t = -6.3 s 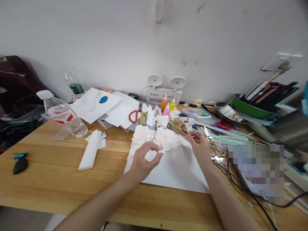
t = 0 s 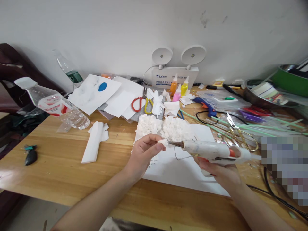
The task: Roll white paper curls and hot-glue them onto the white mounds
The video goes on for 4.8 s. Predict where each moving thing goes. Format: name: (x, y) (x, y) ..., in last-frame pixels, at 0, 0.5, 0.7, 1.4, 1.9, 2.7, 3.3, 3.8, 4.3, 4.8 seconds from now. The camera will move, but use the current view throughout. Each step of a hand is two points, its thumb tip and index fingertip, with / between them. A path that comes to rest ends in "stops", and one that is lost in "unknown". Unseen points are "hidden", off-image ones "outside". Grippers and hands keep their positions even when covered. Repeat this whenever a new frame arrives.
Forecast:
small rolled white paper curl: (163, 142) (163, 142) (163, 142) (154, 136) (142, 144) hidden hidden hidden hidden hidden
white hot glue gun with glue stick: hidden hidden hidden (213, 143) (223, 136) (226, 136) stops
left hand: (164, 143)/(162, 143) (163, 143)/(161, 144) (162, 143)/(161, 143) (154, 138)/(152, 137) (143, 145)/(144, 145) (141, 144)/(142, 149) (142, 145)/(141, 150) (142, 144)/(142, 149) (140, 147)/(145, 148) (141, 149)/(144, 148)

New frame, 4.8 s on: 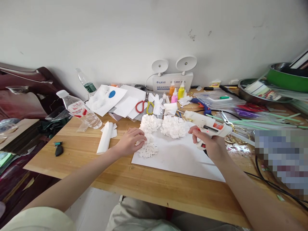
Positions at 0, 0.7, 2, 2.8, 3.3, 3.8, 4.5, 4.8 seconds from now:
white hot glue gun with glue stick: (208, 126) (209, 127) (209, 126) (207, 126) (205, 128) (184, 129) (180, 127) (180, 127)
left hand: (143, 141)/(146, 141) (143, 142)/(147, 140) (144, 142)/(146, 140) (145, 143)/(149, 142) (173, 143)/(176, 140) (194, 146)/(196, 142) (187, 143)/(191, 144) (187, 143)/(191, 143)
right hand: (194, 129)/(193, 134) (194, 130)/(193, 135) (195, 130)/(193, 134) (194, 130)/(192, 134) (192, 132)/(188, 133) (206, 134)/(197, 120) (227, 129)/(219, 128) (224, 126)/(216, 126)

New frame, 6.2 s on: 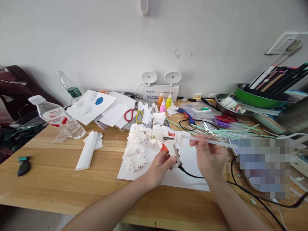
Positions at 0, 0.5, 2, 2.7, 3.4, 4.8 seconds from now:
white hot glue gun with glue stick: (167, 140) (174, 142) (182, 121) stops
left hand: (176, 156)/(179, 154) (181, 161)/(182, 163) (191, 204)/(201, 206) (192, 215)/(195, 207) (190, 211)/(195, 206) (165, 143)/(166, 148)
right hand: (200, 140)/(196, 138) (169, 154)/(164, 148) (175, 131)/(176, 135) (145, 120)/(146, 116) (144, 121)/(144, 117) (172, 141)/(171, 145)

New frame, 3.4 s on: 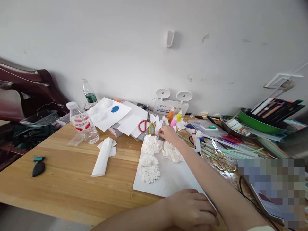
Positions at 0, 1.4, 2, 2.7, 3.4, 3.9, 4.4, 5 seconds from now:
small white paper strip: hidden (190, 157) (180, 162) stops
left hand: (212, 229)/(215, 225) (189, 156)/(188, 161) (181, 163)/(182, 166) (178, 162)/(179, 165) (180, 163)/(181, 165) (181, 164)/(184, 163) (180, 166)/(186, 156) (181, 165)/(183, 167)
right hand: (158, 132)/(157, 128) (193, 155)/(192, 159) (184, 165)/(184, 165) (184, 165)/(184, 166) (183, 165)/(183, 167) (182, 164)/(184, 166) (182, 164)/(181, 160) (183, 164)/(181, 162)

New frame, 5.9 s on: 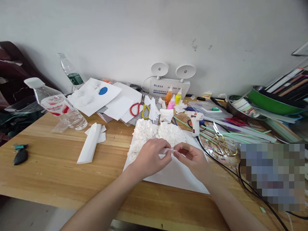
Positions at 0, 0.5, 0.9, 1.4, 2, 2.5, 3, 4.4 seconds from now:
left hand: (170, 151)/(172, 153) (170, 151)/(173, 152) (170, 150)/(173, 153) (170, 151)/(173, 153) (169, 154)/(176, 152) (172, 154)/(174, 144) (171, 153)/(172, 153) (169, 153)/(180, 145)

